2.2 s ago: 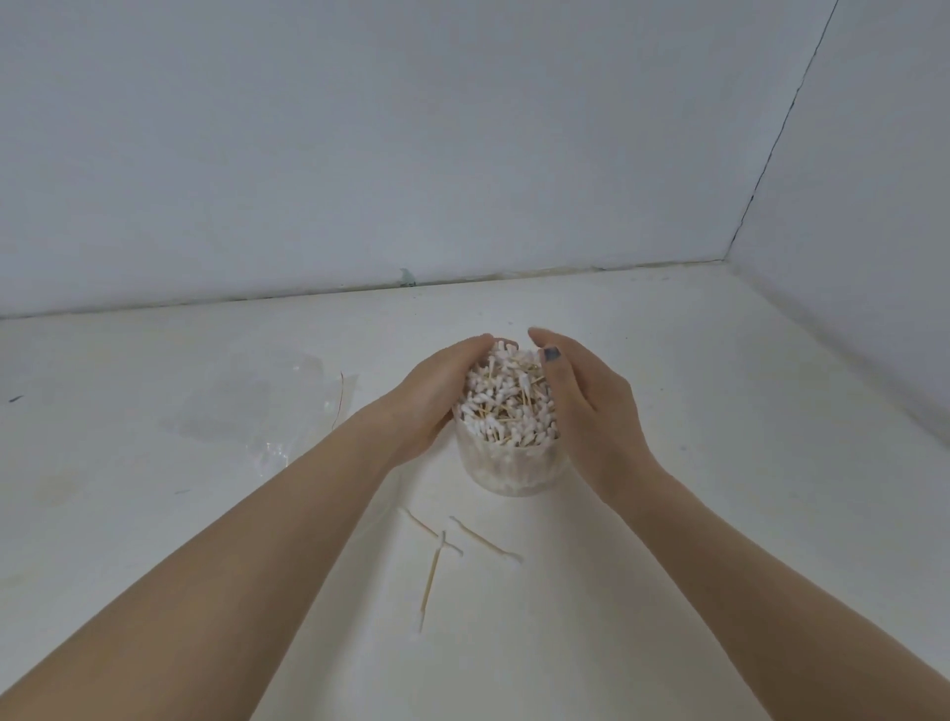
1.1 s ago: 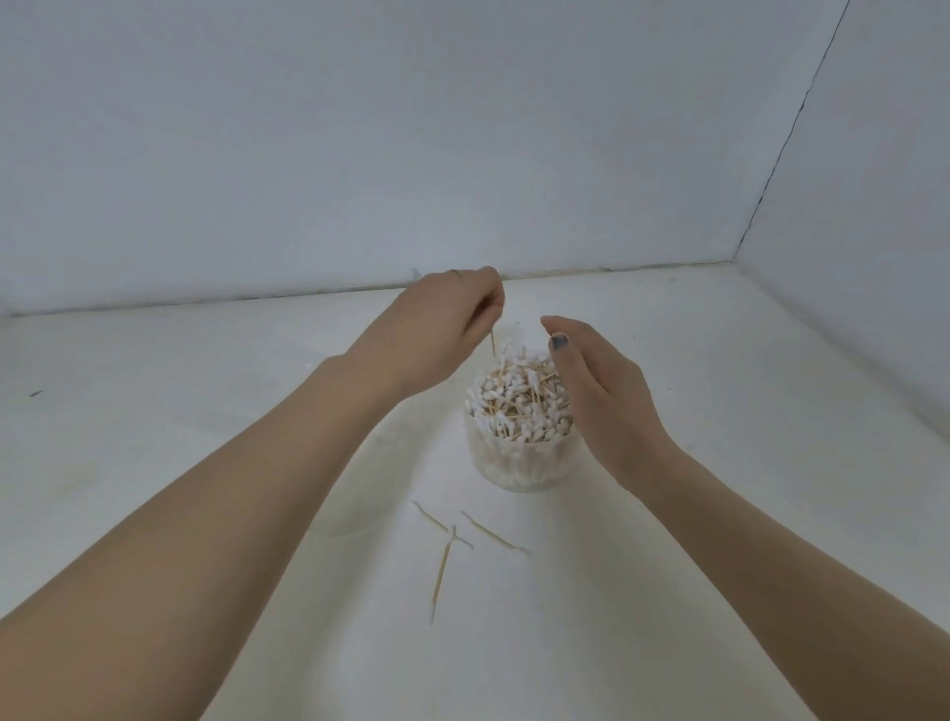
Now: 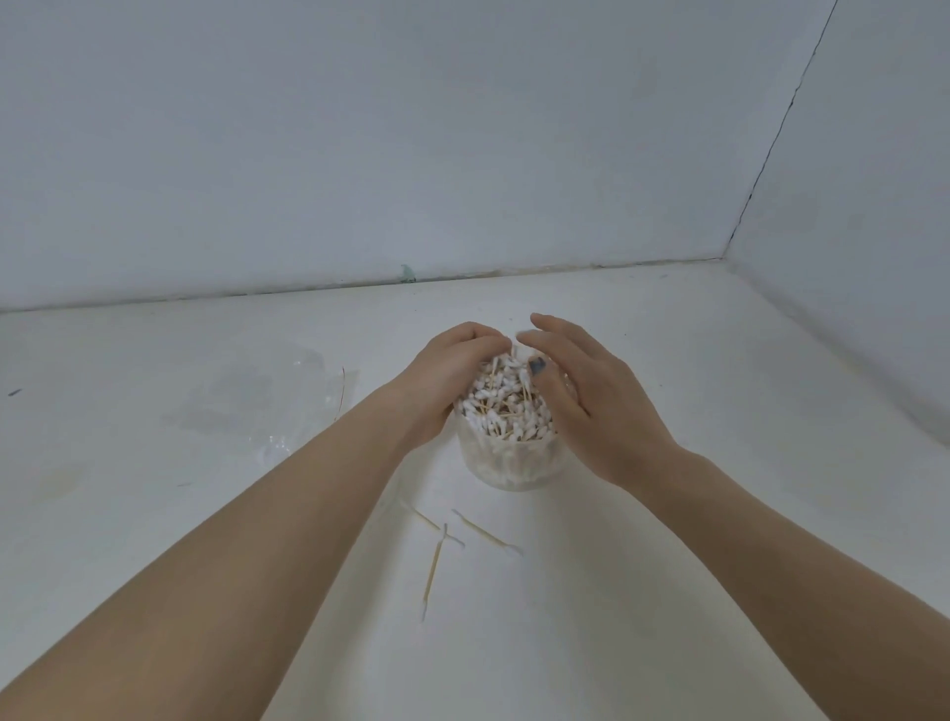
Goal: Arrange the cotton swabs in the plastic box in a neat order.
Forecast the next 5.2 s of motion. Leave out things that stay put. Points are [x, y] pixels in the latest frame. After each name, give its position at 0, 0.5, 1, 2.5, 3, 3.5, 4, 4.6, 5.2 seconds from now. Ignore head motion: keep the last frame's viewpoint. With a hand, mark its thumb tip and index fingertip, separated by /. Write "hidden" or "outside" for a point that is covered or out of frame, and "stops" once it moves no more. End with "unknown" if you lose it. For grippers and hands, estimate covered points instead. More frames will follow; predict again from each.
left hand: [510, 346]/[512, 349] [492, 353]/[504, 353] [493, 354]/[505, 354] [499, 344]/[520, 349] [497, 355]/[525, 355] [511, 352]/[519, 364] [526, 369]/[536, 362] [494, 375]/[515, 360] [498, 360]/[521, 365]
right hand: [542, 358]/[520, 350] [523, 381]/[495, 376] [537, 374]/[530, 388] [563, 373]/[543, 375] [568, 376]/[551, 340] [547, 373]/[517, 343] [572, 359]/[538, 363] [558, 365]/[533, 381] [543, 353]/[516, 376]

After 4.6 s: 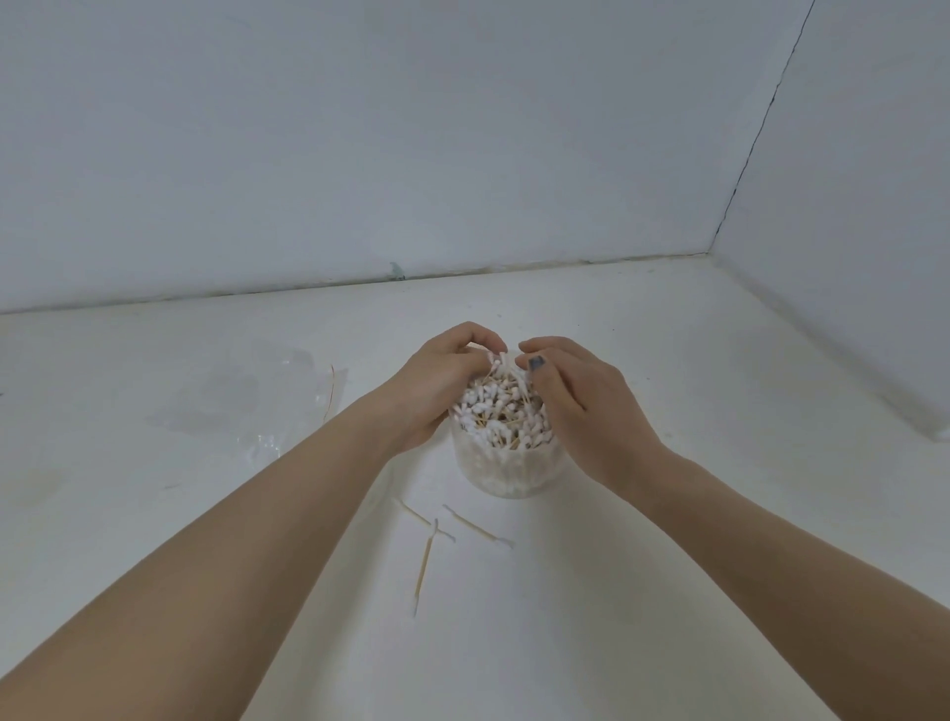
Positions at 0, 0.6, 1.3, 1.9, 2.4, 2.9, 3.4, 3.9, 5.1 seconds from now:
left hand: [482, 371]/[503, 356] [486, 356]/[509, 360] [492, 357]/[509, 357] [495, 353]/[506, 365] [490, 339]/[497, 352] [532, 378]/[529, 378] [507, 361]/[521, 370] [510, 351]/[514, 353] [538, 365]/[507, 363]
right hand: [545, 359]/[521, 376] [529, 348]/[503, 371] [525, 356]/[507, 385] [519, 339]/[506, 376] [585, 301]/[539, 323] [584, 345]/[544, 359] [566, 372]/[524, 372] [568, 358]/[529, 348] [576, 358]/[540, 383]

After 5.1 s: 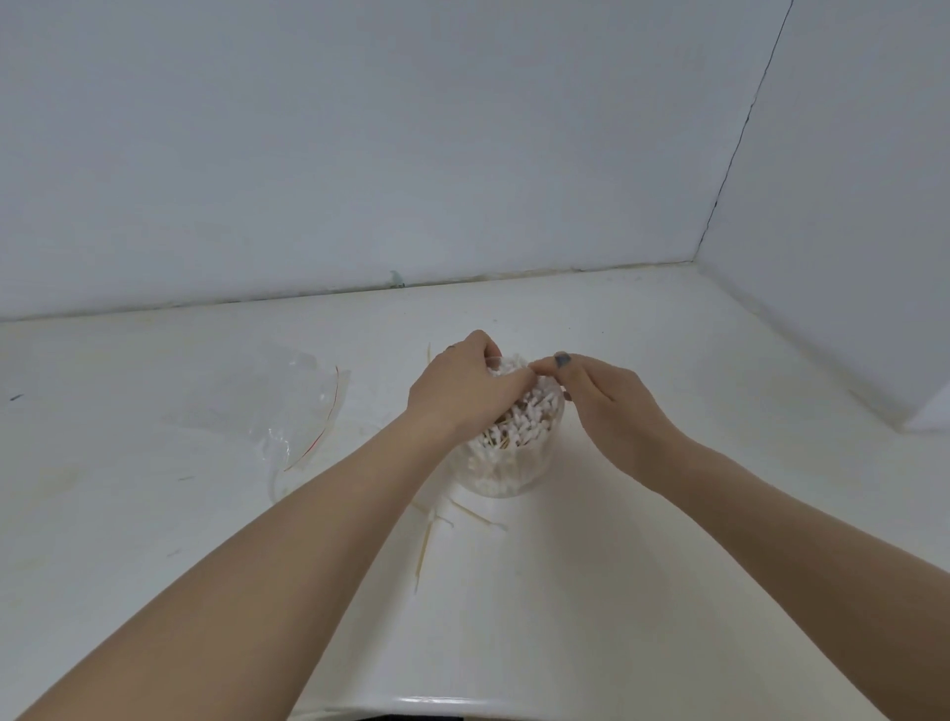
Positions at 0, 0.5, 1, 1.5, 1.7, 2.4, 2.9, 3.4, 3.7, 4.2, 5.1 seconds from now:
clear round plastic box of cotton swabs: [506, 427] [503, 424] [502, 425] [493, 424] [494, 425] [489, 426] [490, 425] [489, 426] [487, 425] [481, 425] [492, 425]
left hand: [529, 362]/[501, 361] [477, 346]/[487, 352] [500, 379]/[521, 383] [489, 391]/[500, 381] [478, 376]/[489, 370] [444, 373]/[451, 383] [449, 358]/[455, 367] [449, 382]/[451, 397] [445, 403]/[449, 393] [444, 386]/[448, 376] [468, 380]/[475, 384]
right hand: [564, 354]/[531, 378] [564, 352]/[529, 362] [569, 352]/[534, 350] [566, 348]/[533, 346] [559, 349]/[524, 347] [546, 349]/[517, 347] [545, 350]/[516, 349] [544, 348]/[515, 350] [542, 353]/[529, 373] [517, 373]/[495, 380] [546, 363]/[516, 348]

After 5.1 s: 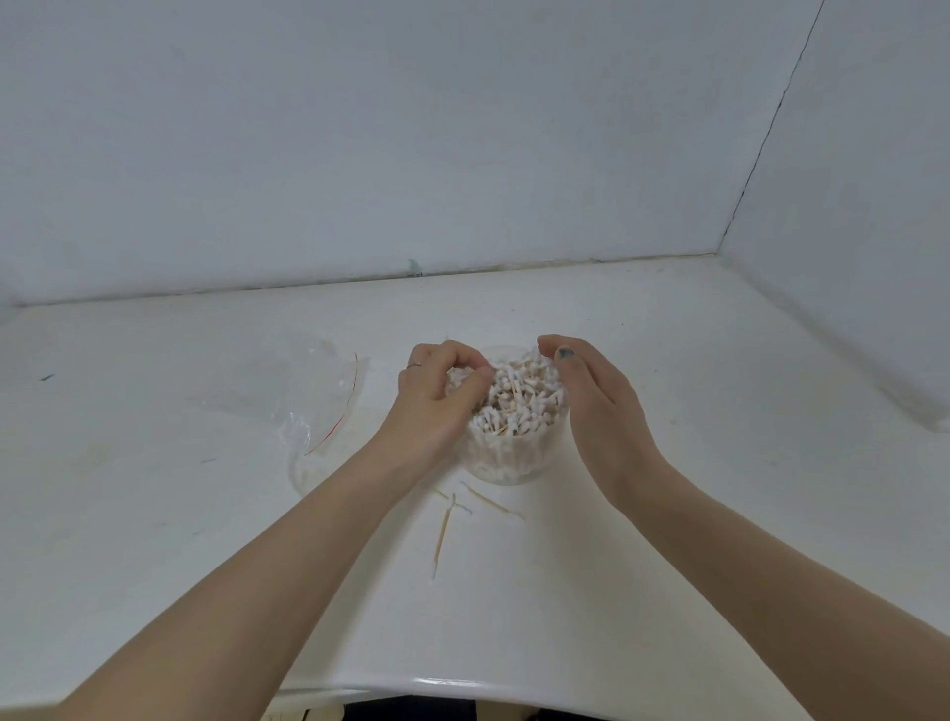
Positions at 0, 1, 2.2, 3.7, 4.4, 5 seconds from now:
clear round plastic box of cotton swabs: [512, 415] [517, 411] [530, 400] stops
left hand: [489, 369]/[495, 373] [525, 372]/[481, 338] [533, 380]/[488, 322] [531, 368]/[497, 330] [514, 378]/[491, 337] [484, 368]/[483, 354]
right hand: [569, 353]/[538, 337] [611, 388]/[568, 389] [582, 417]/[554, 379] [580, 422]/[564, 387] [578, 413]/[563, 369] [572, 415]/[555, 365]

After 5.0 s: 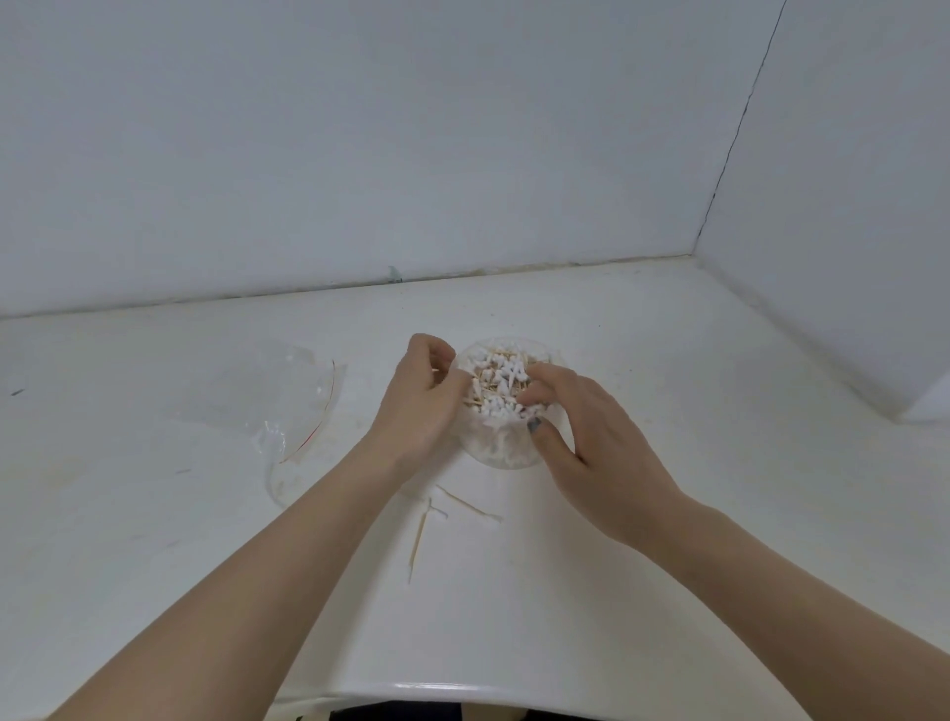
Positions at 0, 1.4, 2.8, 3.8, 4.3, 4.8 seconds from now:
left hand: [458, 372]/[458, 358] [472, 379]/[468, 393] [475, 390]/[461, 361] [511, 381]/[466, 355] [519, 392]/[470, 360] [499, 381]/[471, 358]
right hand: [543, 416]/[526, 368] [523, 370]/[482, 330] [571, 382]/[543, 356] [554, 395]/[529, 354] [548, 399]/[522, 361] [565, 402]/[543, 370]

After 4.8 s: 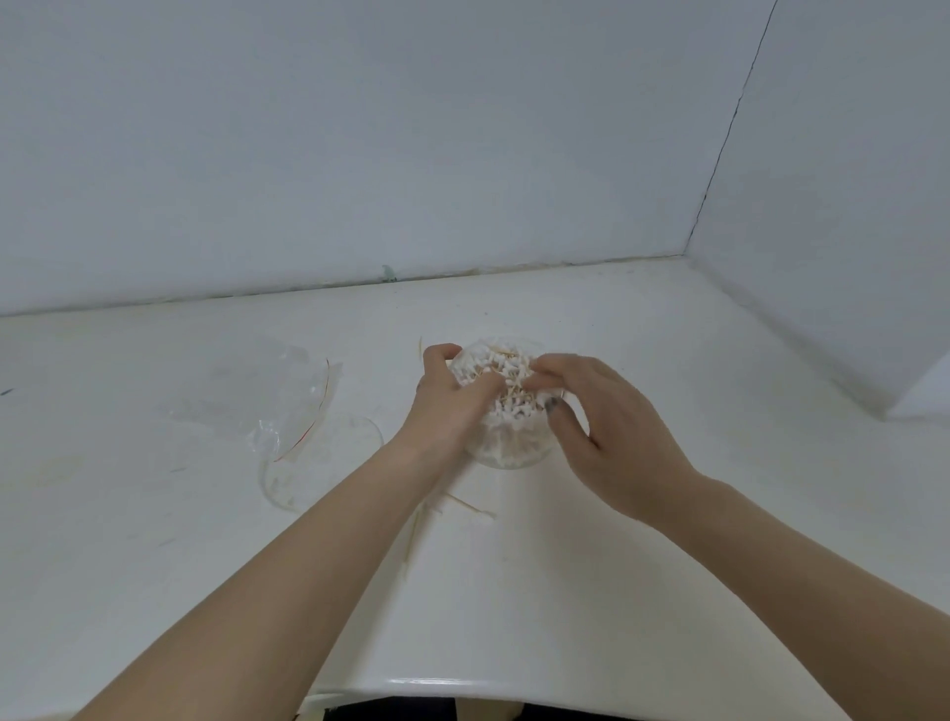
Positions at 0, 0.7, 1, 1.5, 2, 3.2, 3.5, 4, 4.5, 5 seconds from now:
clear round plastic box of cotton swabs: [506, 401] [516, 406] [518, 406] [522, 406] stops
wooden cotton swab: hidden hidden hidden hidden [534, 339] [531, 329] [526, 322] [496, 346] hidden hidden
left hand: [493, 380]/[465, 357] [523, 372]/[493, 363] [520, 350]/[509, 342] [562, 368]/[510, 350] [539, 349]/[512, 357] [539, 314]/[546, 351] [527, 323]/[544, 326] [499, 353]/[521, 356] [494, 349]/[508, 338] [489, 360]/[513, 354]
right hand: [559, 400]/[536, 368] [564, 392]/[553, 355] [570, 389]/[561, 350] [599, 383]/[591, 341] [580, 376]/[571, 339] [581, 333]/[558, 314] [596, 348]/[569, 340] [575, 391]/[554, 368] [563, 386]/[552, 358] [579, 414]/[565, 377]

